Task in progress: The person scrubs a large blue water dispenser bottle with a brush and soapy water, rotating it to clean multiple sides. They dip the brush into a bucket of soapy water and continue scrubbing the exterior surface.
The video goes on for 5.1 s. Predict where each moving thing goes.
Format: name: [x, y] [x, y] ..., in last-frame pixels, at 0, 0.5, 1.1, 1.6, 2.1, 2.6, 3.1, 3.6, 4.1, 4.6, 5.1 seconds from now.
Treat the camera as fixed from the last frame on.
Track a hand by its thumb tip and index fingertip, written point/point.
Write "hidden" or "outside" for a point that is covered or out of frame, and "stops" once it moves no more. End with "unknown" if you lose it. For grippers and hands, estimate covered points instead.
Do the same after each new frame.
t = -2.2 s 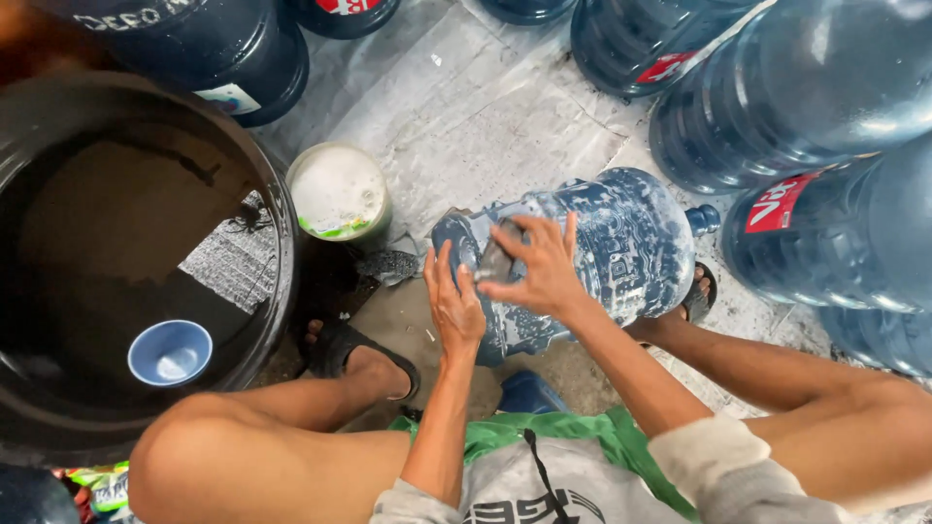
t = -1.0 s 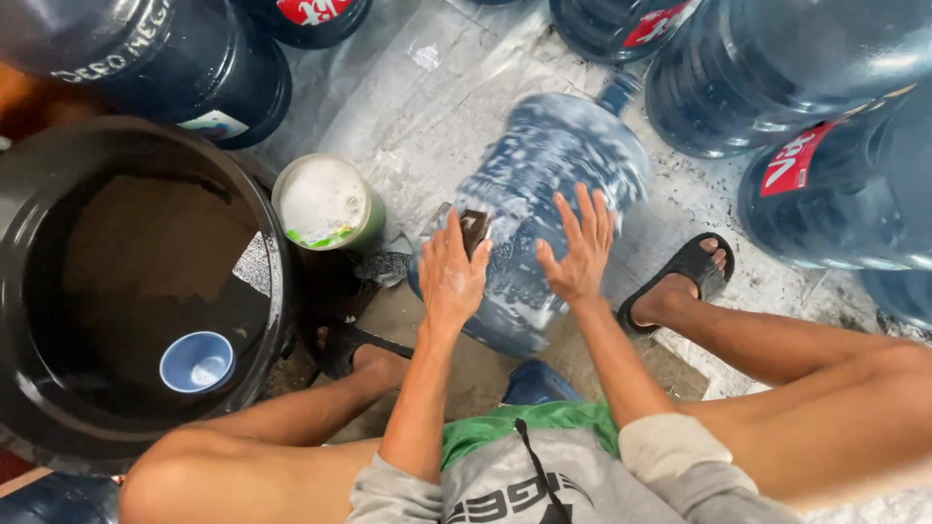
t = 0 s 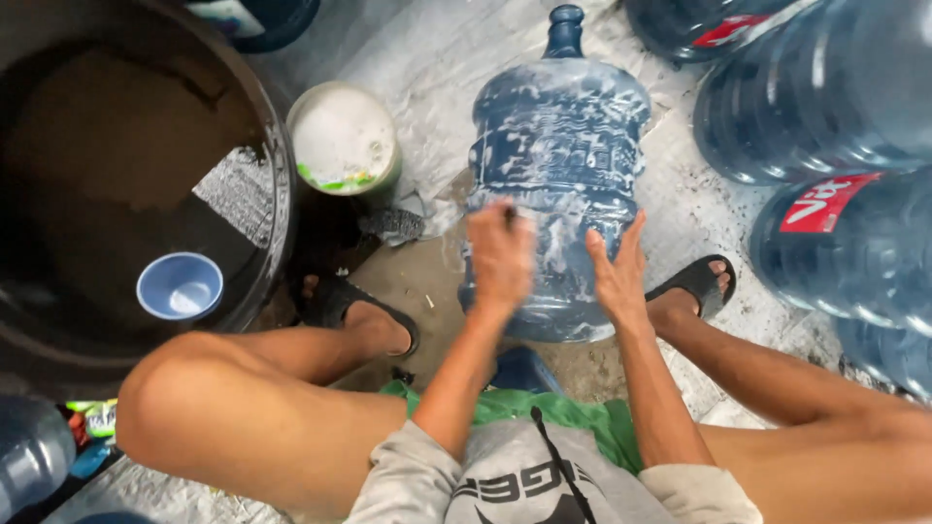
small dark scrubbing pad: [510, 218] [489, 228] [463, 224] [507, 249] [532, 274] [512, 272] [529, 250] [526, 288] [499, 228] [544, 312] [441, 283]
left hand: [524, 223]/[511, 205] [503, 231]/[488, 217] [474, 218]/[457, 211] [528, 260]/[511, 223] [543, 260]/[531, 277] [501, 236]/[492, 262] [521, 216]/[509, 242] [520, 252]/[509, 278] [492, 198]/[484, 223] [523, 274]/[522, 303] [411, 272]/[428, 286]
right hand: [587, 226]/[643, 211] [583, 226]/[638, 209] [586, 227]/[642, 211] [579, 224]/[641, 208] [580, 225]/[635, 209] [572, 229]/[627, 212] [567, 225]/[623, 204] [558, 231]/[618, 209] [559, 226]/[618, 209] [549, 243]/[631, 235] [543, 241]/[625, 236]

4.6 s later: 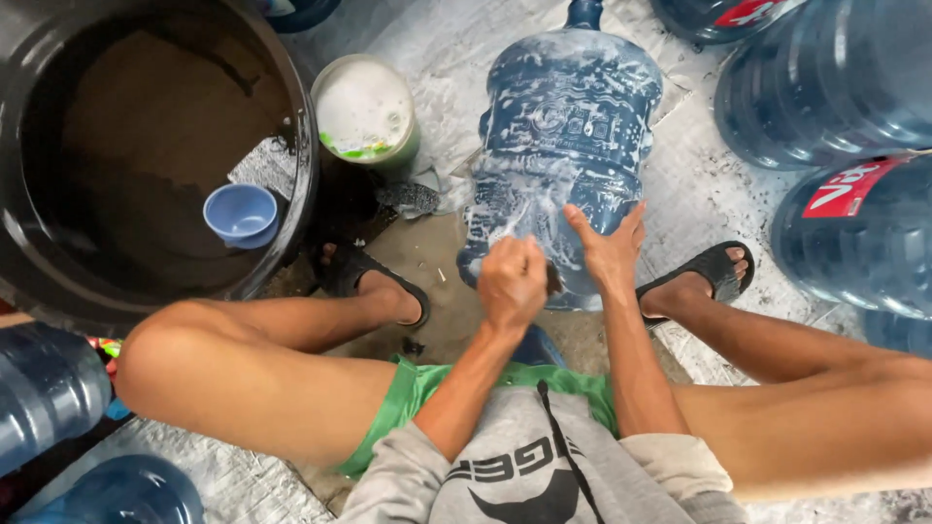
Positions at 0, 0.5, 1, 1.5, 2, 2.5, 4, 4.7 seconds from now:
soapy blue water dispenser bottle: [561, 163] [557, 160] [558, 156] [536, 158] [537, 164] [547, 158] [572, 147] [586, 146]
small dark scrubbing pad: [550, 279] [452, 255] [564, 289] [515, 235] [520, 253] [566, 243] [582, 285] [670, 255]
left hand: [530, 241]/[528, 270] [424, 242]/[440, 257] [564, 253]/[555, 267] [515, 197]/[503, 222] [521, 224]/[512, 241] [543, 193]/[550, 196] [550, 245]/[552, 216] [560, 254]/[574, 222]
right hand: [557, 210]/[642, 207] [552, 209]/[636, 209] [546, 208]/[633, 206] [614, 205]/[610, 194] [632, 211]/[611, 195] [565, 240]/[582, 214] [546, 290]/[591, 257] [669, 244]/[686, 233]

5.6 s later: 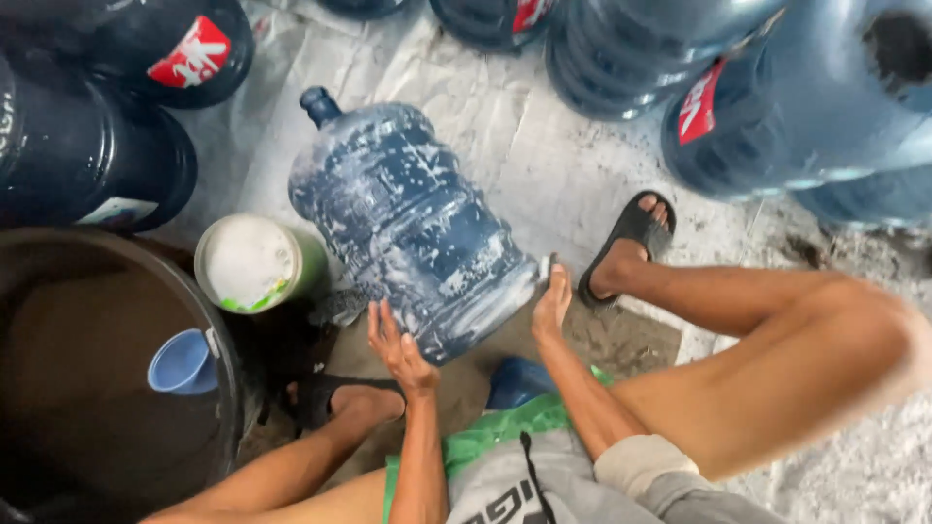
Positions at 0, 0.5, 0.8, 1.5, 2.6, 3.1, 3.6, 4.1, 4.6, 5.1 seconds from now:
soapy blue water dispenser bottle: [408, 226] [392, 224] [389, 223] [377, 212] [376, 219] [383, 217] [397, 216] [379, 220] [384, 214] [384, 214]
small dark scrubbing pad: [549, 269] [523, 257] [521, 262] [471, 301] [500, 279] [507, 255] [526, 247] [487, 275] [521, 263] [519, 244]
left hand: [402, 337]/[384, 302] [368, 318]/[378, 309] [373, 318]/[384, 306] [425, 305]/[381, 274] [385, 317]/[350, 290] [381, 312]/[385, 305] [401, 314]/[360, 298] [385, 324]/[348, 305] [380, 324]/[344, 304] [388, 316]/[346, 298]
right hand: [559, 267]/[558, 262] [531, 254]/[528, 247] [532, 246]/[520, 247] [448, 320]/[453, 262] [495, 289]/[495, 258] [491, 262]/[497, 231] [531, 244]/[531, 236] [469, 285]/[479, 236] [537, 253]/[522, 244] [515, 244]/[520, 224]

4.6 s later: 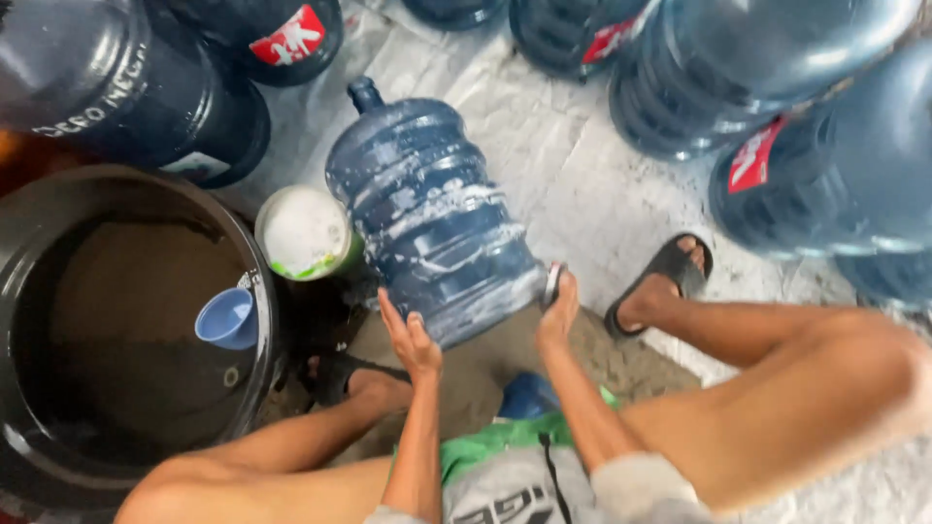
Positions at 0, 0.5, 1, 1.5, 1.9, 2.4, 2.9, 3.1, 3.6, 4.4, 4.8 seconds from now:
soapy blue water dispenser bottle: [433, 215] [436, 214] [435, 211] [452, 208] [467, 207] [484, 195] [484, 207] [465, 216] [468, 205] [477, 207] [494, 201]
small dark scrubbing pad: [552, 284] [557, 263] [520, 212] [544, 196] [563, 214] [587, 207] [590, 238] [563, 235] [563, 207] [534, 254] [518, 278]
left hand: [412, 317]/[382, 292] [423, 309]/[387, 286] [454, 298]/[409, 275] [421, 292]/[428, 286] [500, 297]/[428, 277] [493, 293]/[461, 272] [481, 289]/[430, 283] [500, 308]/[421, 292] [549, 301]/[462, 279] [543, 288]/[519, 241] [528, 304]/[516, 268]
right hand: [570, 276]/[556, 266] [553, 262]/[560, 245] [506, 212]/[531, 191] [538, 190]/[547, 187] [558, 217]/[573, 194] [570, 200]/[599, 182] [597, 219]/[578, 221] [562, 234]/[571, 212] [544, 207]/[579, 186] [524, 245]/[518, 218] [554, 215]/[559, 191]

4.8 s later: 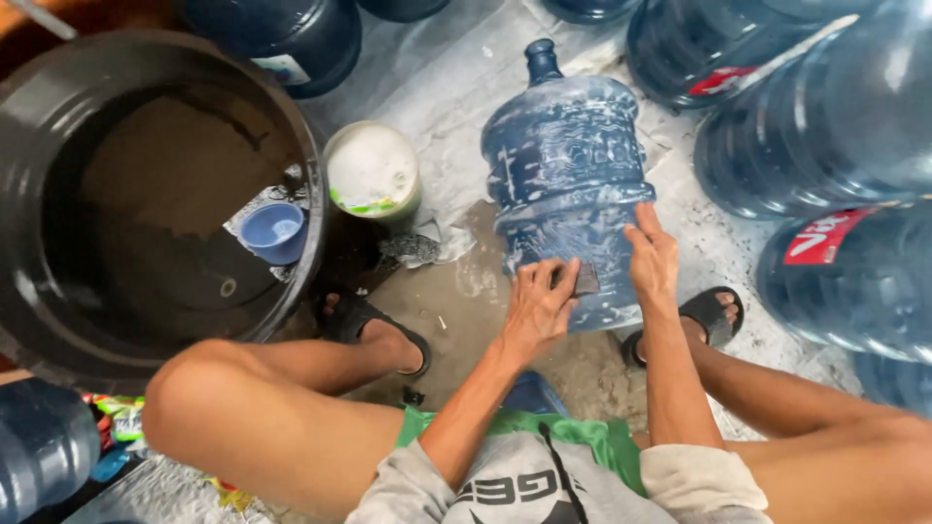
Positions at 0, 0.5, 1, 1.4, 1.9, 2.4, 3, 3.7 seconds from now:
soapy blue water dispenser bottle: [569, 196] [558, 198] [560, 192] [563, 191] [562, 192] [548, 190] [541, 194] [532, 186]
small dark scrubbing pad: [577, 278] [552, 224] [583, 276] [553, 253] [563, 236] [561, 241] [566, 230] [587, 213]
left hand: [576, 306]/[579, 267] [551, 247]/[551, 212] [581, 301]/[589, 265] [555, 277]/[558, 243] [569, 252]/[574, 224] [562, 260]/[569, 234] [569, 250]/[578, 224] [587, 217]/[585, 208]
right hand: [627, 227]/[637, 206] [610, 240]/[616, 205] [623, 238]/[618, 211] [632, 274]/[675, 262] [625, 268]/[669, 273] [603, 271]/[650, 269] [598, 270]/[648, 268] [614, 271]/[633, 263]

